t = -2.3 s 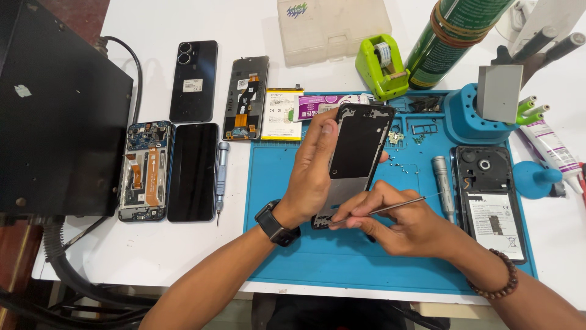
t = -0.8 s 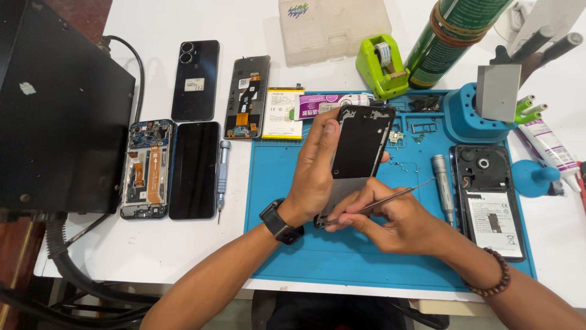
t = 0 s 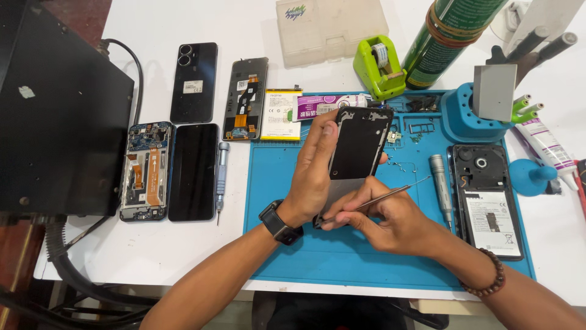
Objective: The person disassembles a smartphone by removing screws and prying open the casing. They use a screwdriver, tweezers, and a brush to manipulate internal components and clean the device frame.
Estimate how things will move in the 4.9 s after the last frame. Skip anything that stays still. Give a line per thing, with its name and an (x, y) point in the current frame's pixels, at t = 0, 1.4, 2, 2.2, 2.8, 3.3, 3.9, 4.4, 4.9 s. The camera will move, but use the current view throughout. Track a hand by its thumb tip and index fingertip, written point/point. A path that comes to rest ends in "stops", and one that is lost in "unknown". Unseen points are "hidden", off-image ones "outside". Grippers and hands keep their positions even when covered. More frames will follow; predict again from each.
black and silver smartphone frame: (353, 167) (365, 173) (367, 179) (370, 183) (368, 181) (367, 183) (372, 186) stops
thin metal pry tool: (376, 199) (433, 165) (442, 179) (447, 174) (436, 177) (450, 179) (467, 194) stops
left hand: (329, 126)/(353, 111) (321, 133)/(361, 121) (339, 144)/(366, 130) (343, 145)/(369, 131) (339, 144)/(365, 129) (342, 148)/(368, 133) (346, 153)/(374, 138) stops
right hand: (344, 216)/(355, 209) (391, 165)/(407, 158) (404, 167)/(420, 160) (410, 159)/(430, 157) (405, 161)/(426, 160) (409, 165)/(428, 161) (429, 166)/(457, 159) (433, 165)/(460, 159) (439, 165)/(465, 157)

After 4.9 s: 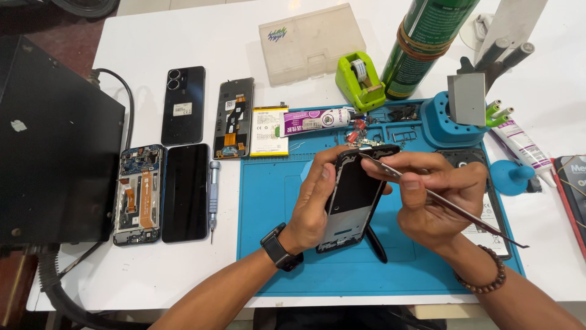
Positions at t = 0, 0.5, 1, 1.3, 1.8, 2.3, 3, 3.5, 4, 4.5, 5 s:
black and silver smartphone frame: (353, 199) (356, 201) (355, 201) (352, 199) (326, 172) (313, 169) (312, 171) (325, 181) (260, 143) (296, 156) (299, 160)
thin metal pry tool: (442, 200) (442, 195) (429, 192) (421, 199) (415, 201) stops
black cleaning brush: (370, 234) (370, 234) (370, 234) (370, 234) (370, 234) (370, 234) (329, 220) (356, 160) (335, 193) (331, 203) (322, 218)
left hand: (327, 170)/(354, 153) (334, 174)/(357, 156) (331, 174)/(354, 158) (325, 169)/(349, 154) (285, 138)/(325, 120) (265, 131)/(332, 119) (271, 120)/(338, 124) (286, 135)/(339, 130) (207, 108)/(272, 96) (256, 115)/(307, 109) (260, 119)/(306, 114)
right hand: (408, 175)/(432, 166) (399, 174)/(422, 168) (391, 174)/(410, 169) (383, 184)/(399, 180) (414, 177)/(425, 141) (357, 225)/(356, 185) (372, 220)/(344, 198) (396, 168)/(370, 145) (371, 184)/(349, 174) (371, 202)/(344, 196) (369, 213)/(337, 205)

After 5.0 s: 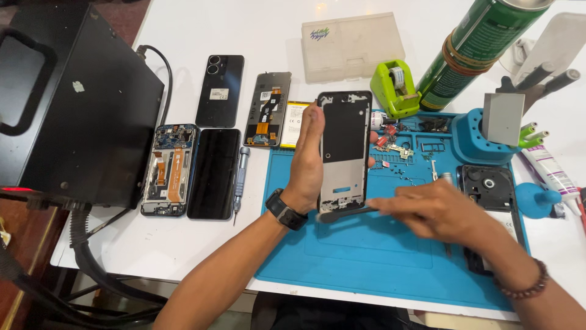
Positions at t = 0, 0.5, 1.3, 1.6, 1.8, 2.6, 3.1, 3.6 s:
black and silver smartphone frame: (344, 152) (349, 160) (368, 172) (355, 164) (355, 165) (345, 151) (324, 138) (320, 134)
black cleaning brush: (371, 207) (382, 167) (423, 143) (429, 138) (426, 142) (408, 177) (392, 196) (415, 196)
left hand: (314, 108)/(356, 109) (323, 114)/(365, 114) (349, 132)/(375, 121) (337, 121)/(365, 116) (337, 124)/(365, 115) (322, 104)/(359, 107) (290, 94)/(347, 104) (281, 94)/(336, 94)
right hand: (400, 214)/(371, 202) (411, 182)/(391, 165) (440, 161)/(433, 134) (452, 157)/(441, 130) (455, 160)/(436, 137) (434, 183)/(409, 168) (422, 210)/(398, 191) (439, 205)/(426, 195)

